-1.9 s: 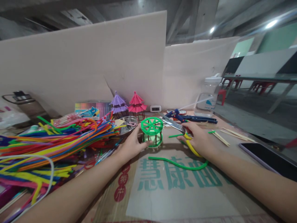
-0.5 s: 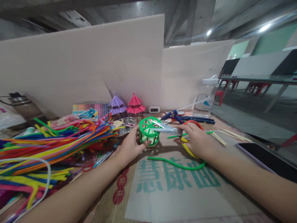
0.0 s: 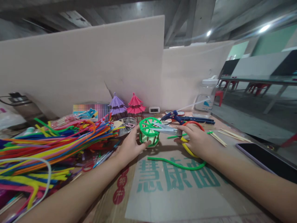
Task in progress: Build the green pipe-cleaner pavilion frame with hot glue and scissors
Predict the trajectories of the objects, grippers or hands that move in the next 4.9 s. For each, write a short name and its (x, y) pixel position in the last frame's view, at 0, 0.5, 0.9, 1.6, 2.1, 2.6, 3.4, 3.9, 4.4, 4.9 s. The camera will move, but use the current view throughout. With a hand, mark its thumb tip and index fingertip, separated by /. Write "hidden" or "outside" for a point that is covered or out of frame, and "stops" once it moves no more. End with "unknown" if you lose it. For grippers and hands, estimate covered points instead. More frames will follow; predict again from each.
scissors with red and yellow handles: (180, 133) (180, 133) (181, 132) (181, 130) (180, 131) (184, 128) (179, 133) stops
left hand: (150, 141)/(145, 125) (151, 141)/(145, 125) (150, 140)/(146, 125) (149, 139)/(144, 124) (146, 136)/(143, 126) (146, 141)/(145, 127) (149, 141)/(144, 124) (149, 143)/(143, 123) stops

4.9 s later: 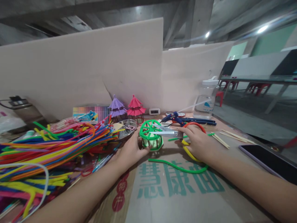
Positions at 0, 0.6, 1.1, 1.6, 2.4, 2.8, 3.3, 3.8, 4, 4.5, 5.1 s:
scissors with red and yellow handles: (180, 134) (180, 134) (180, 134) (181, 134) (181, 137) (180, 136) (180, 136) (181, 137) (181, 135) (180, 136) (185, 130)
left hand: (150, 147)/(145, 127) (149, 146)/(146, 128) (150, 146)/(145, 127) (151, 145)/(146, 126) (151, 148)/(147, 130) (151, 149)/(148, 132) (150, 151)/(148, 135) (151, 149)/(148, 133) (151, 148)/(148, 132) (151, 145)/(146, 126) (148, 143)/(145, 127)
right hand: (178, 139)/(175, 130) (179, 140)/(176, 129) (184, 140)/(176, 130) (177, 140)/(178, 130) (179, 142)/(176, 132) (177, 142)/(176, 131) (178, 141)/(177, 134) (182, 141)/(179, 136) (180, 140)/(178, 132) (177, 141)/(175, 130) (178, 135)/(182, 127)

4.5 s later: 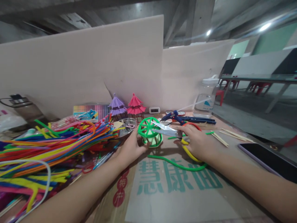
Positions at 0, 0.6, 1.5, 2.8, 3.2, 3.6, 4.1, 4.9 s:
scissors with red and yellow handles: (180, 134) (184, 128) (181, 132) (180, 133) (181, 131) stops
right hand: (176, 139)/(174, 128) (178, 133)/(182, 125) (181, 138)/(176, 128) (179, 137)/(176, 128) (181, 137)/(177, 128) (177, 136)/(179, 128) stops

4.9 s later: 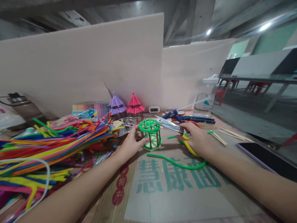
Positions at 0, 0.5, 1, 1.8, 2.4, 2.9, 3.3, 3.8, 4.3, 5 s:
left hand: (148, 138)/(144, 126) (149, 142)/(149, 131) (149, 142)/(150, 132) (149, 145)/(148, 131) (150, 142)/(146, 129) (151, 143)/(146, 129) (151, 142)/(146, 128) (150, 142)/(146, 129) (150, 141)/(146, 127) (148, 139)/(144, 124)

